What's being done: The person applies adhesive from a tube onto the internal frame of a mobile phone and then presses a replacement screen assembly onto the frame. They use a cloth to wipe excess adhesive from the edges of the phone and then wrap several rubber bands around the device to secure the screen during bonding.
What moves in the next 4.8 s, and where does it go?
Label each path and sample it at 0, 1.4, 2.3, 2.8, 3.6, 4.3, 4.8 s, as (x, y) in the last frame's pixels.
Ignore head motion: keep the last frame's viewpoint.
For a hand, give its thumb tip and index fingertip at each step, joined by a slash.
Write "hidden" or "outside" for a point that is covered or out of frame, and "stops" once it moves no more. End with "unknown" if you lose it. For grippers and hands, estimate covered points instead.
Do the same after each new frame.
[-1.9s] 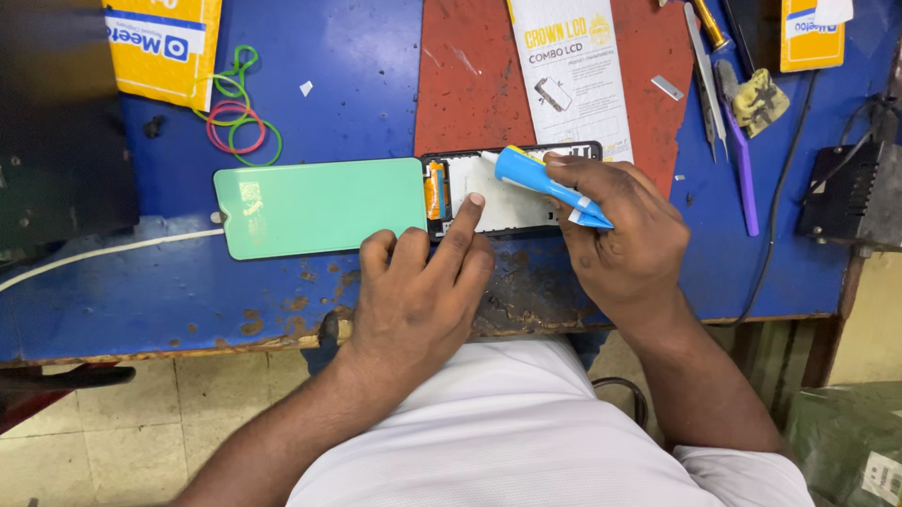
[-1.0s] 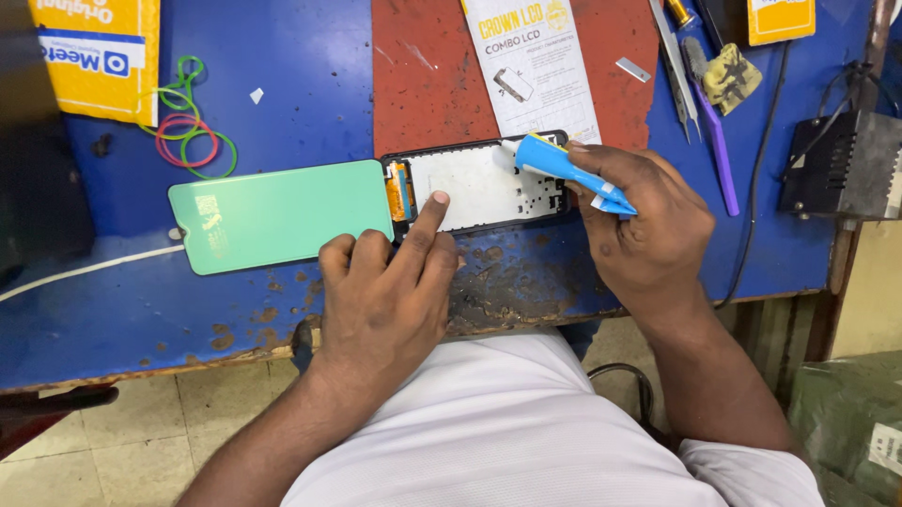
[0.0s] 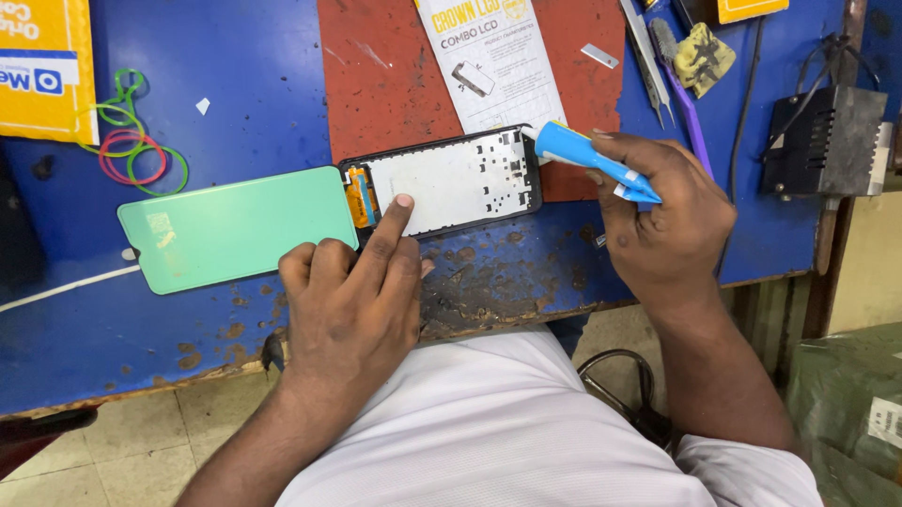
blue adhesive tube: (592, 159) (605, 179) (604, 194) (610, 203) (604, 212) (600, 228) (608, 240)
right hand: (589, 163)/(609, 148) (603, 182)/(623, 170) (600, 194)/(621, 173) (608, 200)/(624, 185) (613, 212)/(621, 192) (617, 227)/(614, 204) (605, 236)/(625, 220)

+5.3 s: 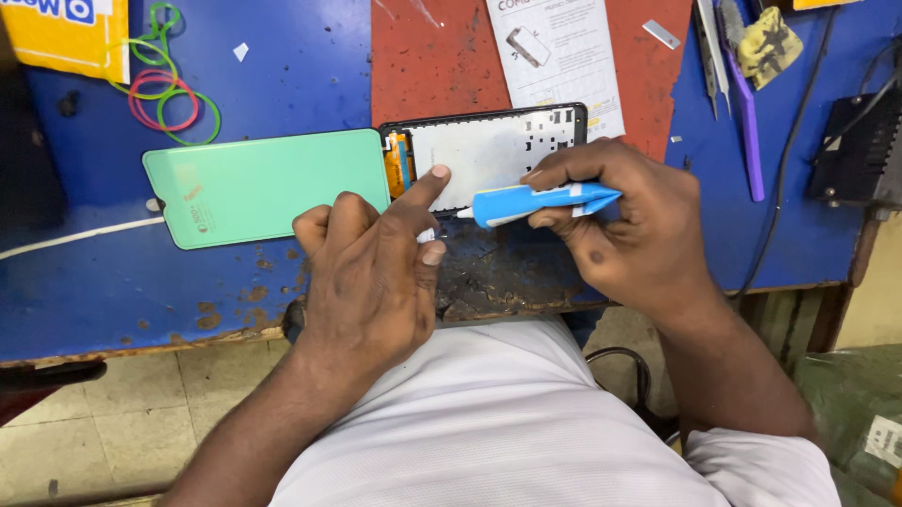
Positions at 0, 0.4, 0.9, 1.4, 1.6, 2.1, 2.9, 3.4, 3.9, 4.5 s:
blue adhesive tube: (540, 201) (529, 200) (527, 202) (547, 206) (564, 204) (596, 206) (602, 200) (604, 201) (623, 199) (651, 197)
right hand: (527, 211)/(545, 182) (513, 208)/(529, 181) (514, 205)/(529, 184) (559, 193)/(552, 183) (593, 191)/(569, 183) (632, 188)/(601, 179) (621, 187)/(613, 178) (621, 183)/(616, 178) (649, 184)/(633, 175) (682, 186)/(660, 170)

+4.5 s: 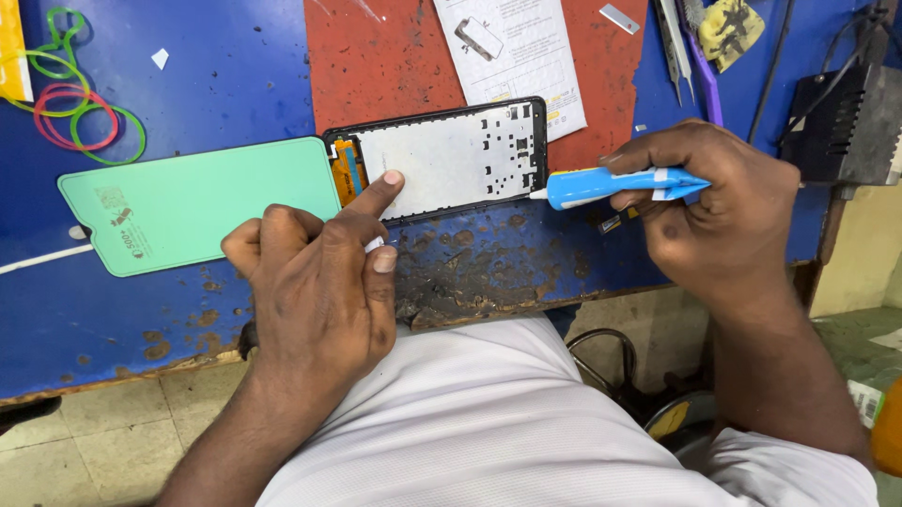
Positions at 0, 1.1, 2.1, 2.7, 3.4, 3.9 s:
blue adhesive tube: (619, 184) (636, 183) (642, 179) (660, 160) (617, 147) (582, 169)
replacement phone screen: (200, 204) (200, 204) (200, 204) (200, 204) (200, 204) (224, 212)
left hand: (385, 242)/(386, 186) (384, 242)/(385, 186) (385, 239)/(382, 184) (387, 248)/(385, 192) (39, 305)/(5, 291) (187, 302)/(64, 173)
right hand: (651, 171)/(625, 156) (666, 169)/(647, 152) (647, 156)/(651, 150) (667, 140)/(682, 134) (610, 167)/(653, 133) (566, 184)/(613, 147)

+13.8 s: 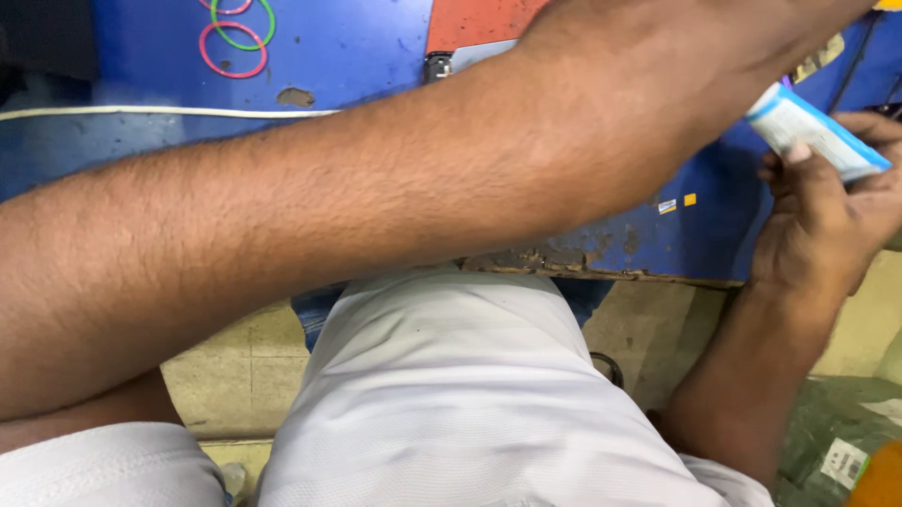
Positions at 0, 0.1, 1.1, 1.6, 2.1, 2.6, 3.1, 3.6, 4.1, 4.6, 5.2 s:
blue adhesive tube: (815, 134) (804, 131) (761, 176) stops
replacement phone screen: hidden hidden (577, 113) (561, 123) (541, 127) (531, 131) (527, 132) (524, 133) (525, 134) (531, 140) (595, 141)
black phone body: (476, 59) (476, 59) (521, 113) (542, 139) (539, 143) (541, 157) (539, 162) (534, 167) (527, 170) (516, 170) (545, 136)
right hand: (800, 142)/(845, 131) (795, 137)/(850, 122) (649, 136)/(679, 64) (594, 196)/(609, 111) (572, 193)/(561, 126) (561, 201)/(547, 137) (558, 202)/(542, 139) (552, 203)/(538, 142) (548, 205)/(538, 141) (556, 184)/(553, 139) (586, 178)/(699, 73)

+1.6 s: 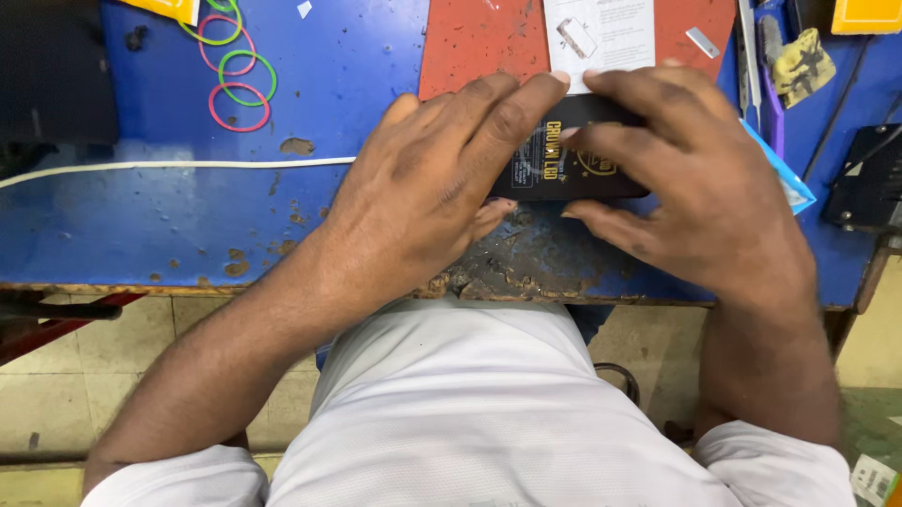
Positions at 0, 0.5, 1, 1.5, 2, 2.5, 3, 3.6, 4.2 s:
replacement phone screen: (543, 149) (530, 151) (521, 156) (518, 156) (516, 157) (516, 158) (521, 164) (577, 164) (539, 84)
black phone body: (543, 158) (542, 161) (544, 173) (542, 179) (538, 184) (531, 187) (521, 187) (546, 154) (492, 76)
left hand: (516, 218)/(556, 80) (381, 172)/(392, 118) (443, 227)/(448, 166) (443, 226)/(447, 166) (441, 224)/(447, 162) (438, 220)/(448, 160) (451, 205)/(455, 147) (550, 170)/(548, 129) (487, 117)/(471, 86)
right hand: (584, 214)/(588, 136) (565, 211)/(548, 151) (556, 219)/(537, 160) (552, 220)/(533, 162) (547, 221)/(530, 165) (543, 223)/(529, 164) (550, 203)/(543, 161) (573, 198)/(664, 100) (580, 93)/(585, 57)

